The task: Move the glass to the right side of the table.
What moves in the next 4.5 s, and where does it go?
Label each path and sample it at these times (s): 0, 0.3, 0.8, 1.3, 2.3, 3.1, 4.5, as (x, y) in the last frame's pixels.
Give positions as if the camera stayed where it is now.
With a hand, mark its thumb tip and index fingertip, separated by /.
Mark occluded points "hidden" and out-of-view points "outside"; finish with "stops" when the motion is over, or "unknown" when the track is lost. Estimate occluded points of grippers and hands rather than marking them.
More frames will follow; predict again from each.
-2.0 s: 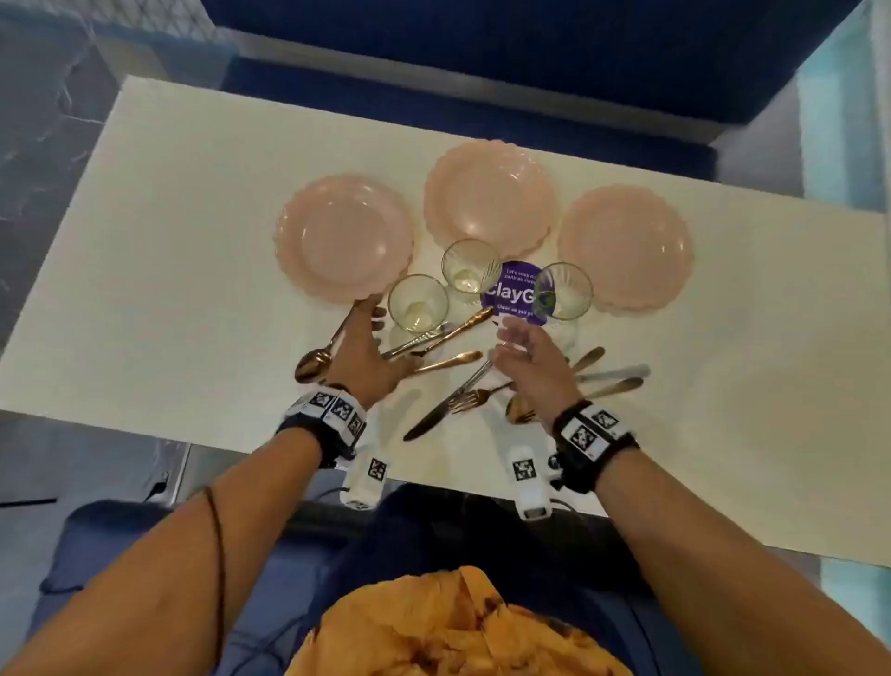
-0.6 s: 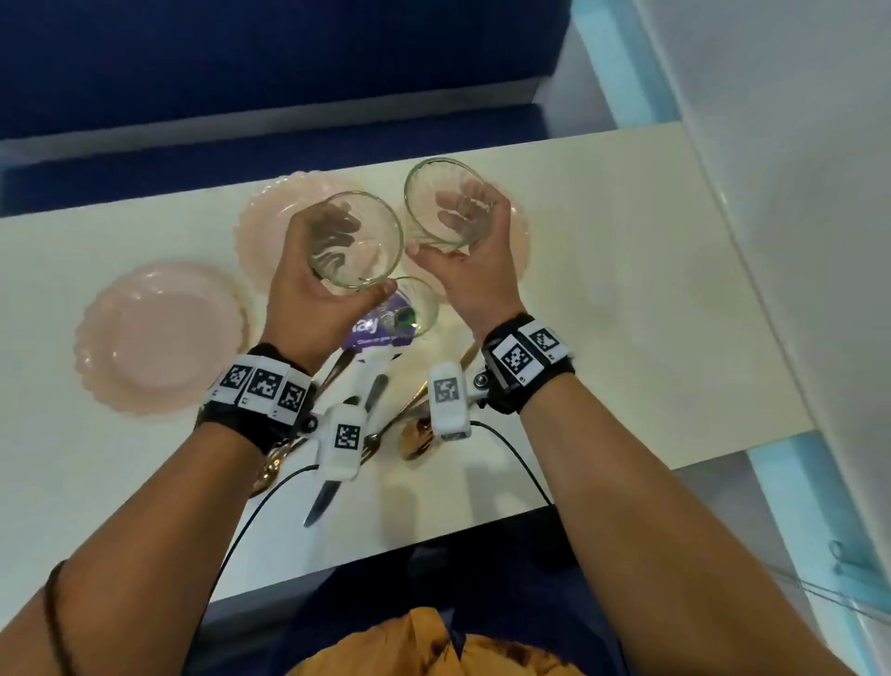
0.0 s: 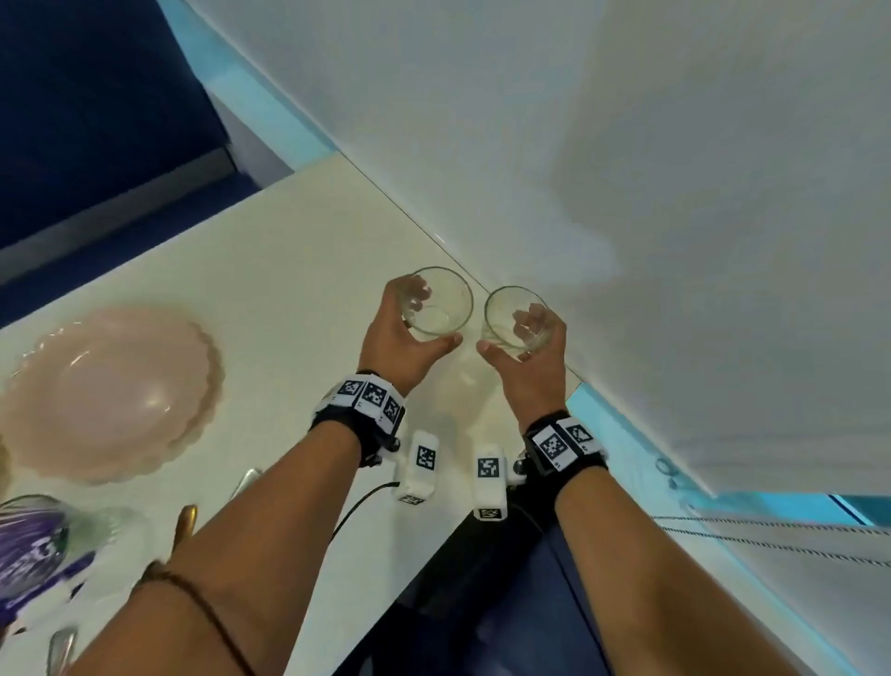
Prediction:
clear drinking glass: (437, 302) (495, 327) (506, 326) stops
clear drinking glass: (517, 319) (559, 363) stops
clear drinking glass: (31, 544) (31, 544) (31, 544) (31, 544) hidden hidden (498, 387)
left hand: (461, 340)/(424, 289) (511, 360)/(483, 313) (515, 368)/(486, 304) unknown
right hand: (477, 345)/(524, 311) (523, 383)/(570, 355) (529, 391)/(578, 355) unknown

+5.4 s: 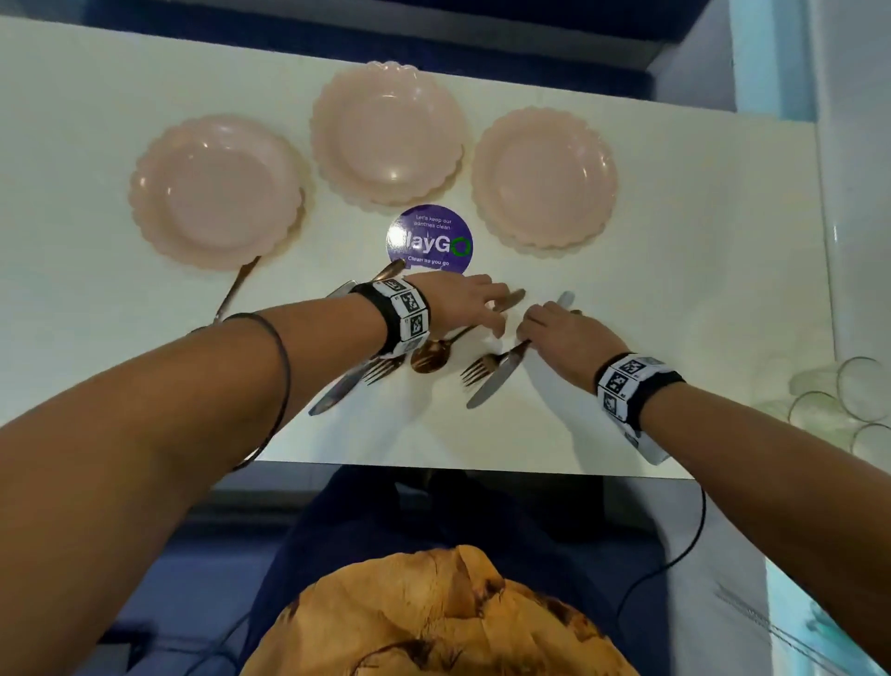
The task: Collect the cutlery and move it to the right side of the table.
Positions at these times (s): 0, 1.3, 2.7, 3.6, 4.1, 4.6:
bunch of cutlery: (439, 355) (427, 350) (447, 261) (299, 256) (267, 268) (254, 270)
left hand: (444, 322)/(499, 327) (405, 282)/(443, 296) (425, 264)/(420, 279) (246, 281)/(263, 299) (208, 304)/(225, 314) (197, 316)/(209, 329)
right hand: (551, 349)/(533, 343) (566, 348)/(553, 333) (554, 308)/(552, 331) (282, 339)/(254, 341) (342, 336)/(323, 304) (346, 319)/(338, 307)

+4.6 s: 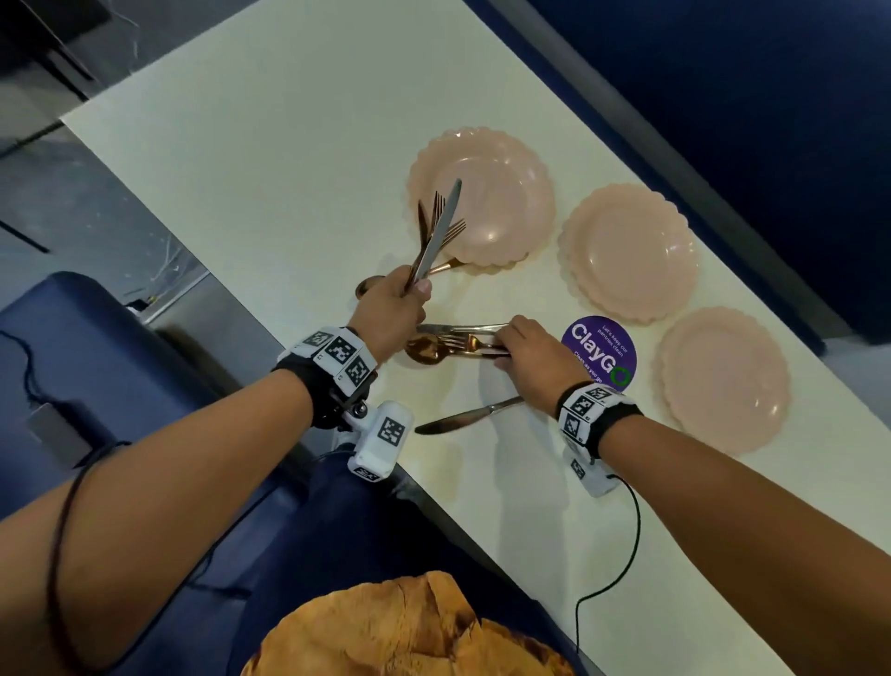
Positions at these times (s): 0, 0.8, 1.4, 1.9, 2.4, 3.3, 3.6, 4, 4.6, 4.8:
bunch of cutlery: (429, 251) (390, 260) (354, 278) (365, 266) (313, 249) (335, 239) (363, 251) (404, 288) (409, 285) (443, 278)
left hand: (425, 280)/(423, 295) (388, 288)/(394, 300) (390, 280)/(388, 306) (396, 266)/(407, 288) (339, 245)/(359, 286) (364, 242)/(367, 275) (399, 273)/(386, 290) (434, 305)/(413, 324) (451, 301)/(423, 327) (485, 297)/(471, 323)
right hand: (498, 360)/(498, 346) (486, 341)/(484, 329) (470, 308)/(474, 328) (388, 340)/(379, 300) (432, 290)/(415, 280) (359, 264)/(357, 266) (413, 291)/(407, 292) (514, 404)/(513, 401) (496, 357)/(494, 356) (466, 332)/(461, 327)

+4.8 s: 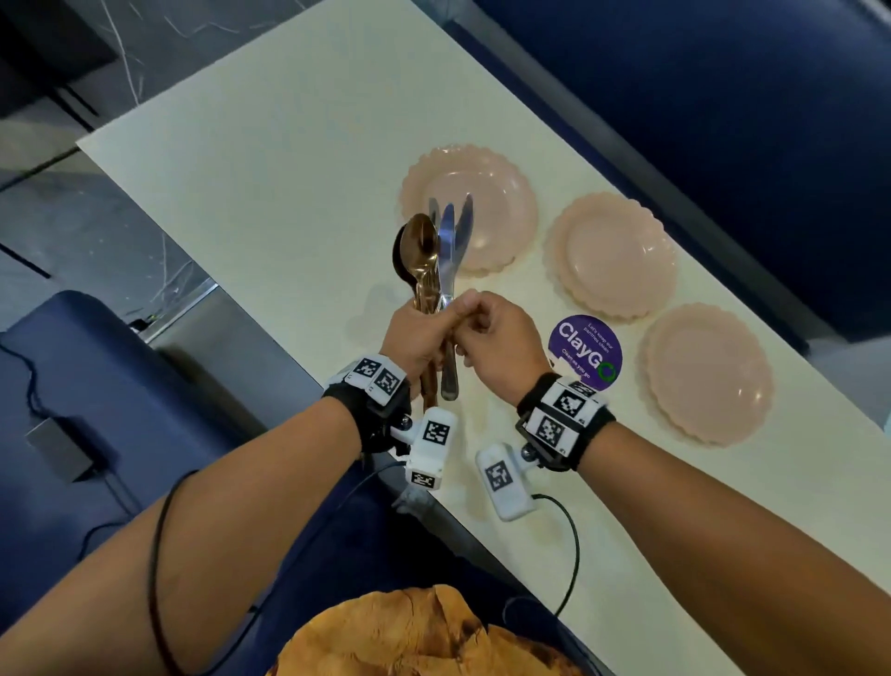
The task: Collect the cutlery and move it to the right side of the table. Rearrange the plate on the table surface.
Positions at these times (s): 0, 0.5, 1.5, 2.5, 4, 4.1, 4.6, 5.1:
bunch of cutlery: (434, 276) (523, 248) (818, 457) hidden hidden (785, 663) stops
left hand: (474, 292)/(462, 319) (551, 274)/(537, 311) (824, 538)/(769, 499) unknown
right hand: (458, 326)/(452, 321) (560, 335)/(553, 336) (741, 478)/(743, 445) unknown

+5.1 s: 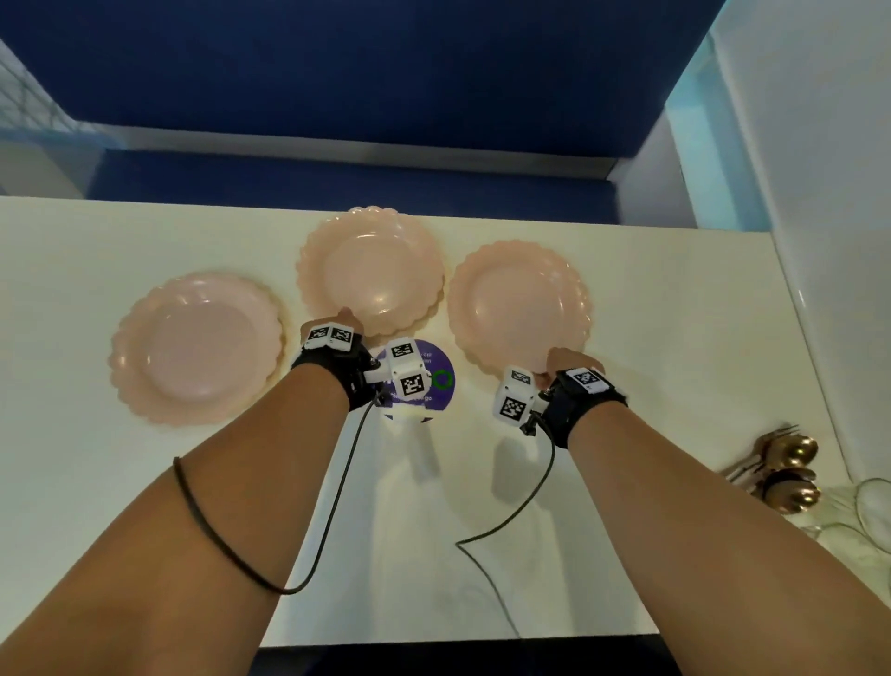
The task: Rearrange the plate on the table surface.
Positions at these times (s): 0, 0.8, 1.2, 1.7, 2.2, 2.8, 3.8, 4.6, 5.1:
pink scalloped plate: (198, 348) (198, 348) (256, 344) (274, 325) (542, 297) (660, 310) stops
pink scalloped plate: (370, 272) (279, 310) (80, 333) (68, 335) (382, 257) (520, 289) (399, 296) (137, 309) (157, 309)
pink scalloped plate: (519, 308) (281, 301) (84, 326) (72, 330) (382, 254) (521, 286) (413, 292) (361, 285) (365, 286)
left hand: (363, 322)/(340, 325) (147, 329)/(179, 313) outside outside (291, 263)/(308, 243) (467, 276)/(479, 264) (325, 297)/(321, 277) outside/(17, 327) (28, 341)/(64, 350)
right hand: (537, 367)/(548, 370) (331, 301)/(351, 274) (267, 336)/(293, 324) (299, 345)/(299, 339) (580, 354)/(581, 345) (685, 367)/(694, 363) (496, 299)/(490, 303) (397, 320)/(415, 312) (399, 313)/(406, 311)

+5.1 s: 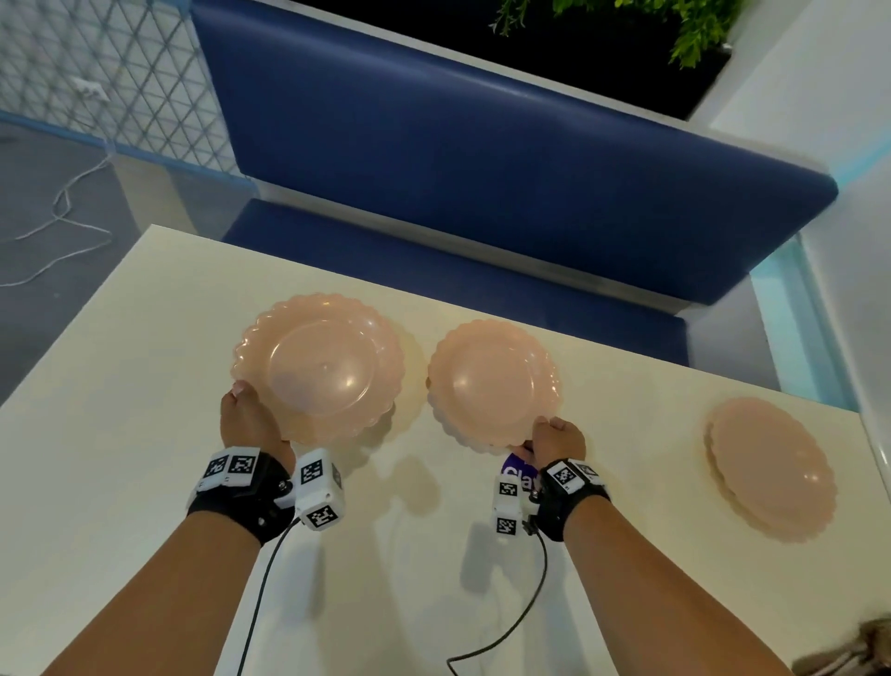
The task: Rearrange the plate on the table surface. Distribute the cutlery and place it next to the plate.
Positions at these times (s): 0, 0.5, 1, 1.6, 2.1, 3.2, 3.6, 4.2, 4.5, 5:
bunch of cutlery: (856, 655) (856, 655) (856, 655) (856, 655) (856, 655) hidden hidden hidden outside outside
pink scalloped plate: (319, 368) hidden hidden hidden (221, 316) hidden hidden hidden hidden hidden

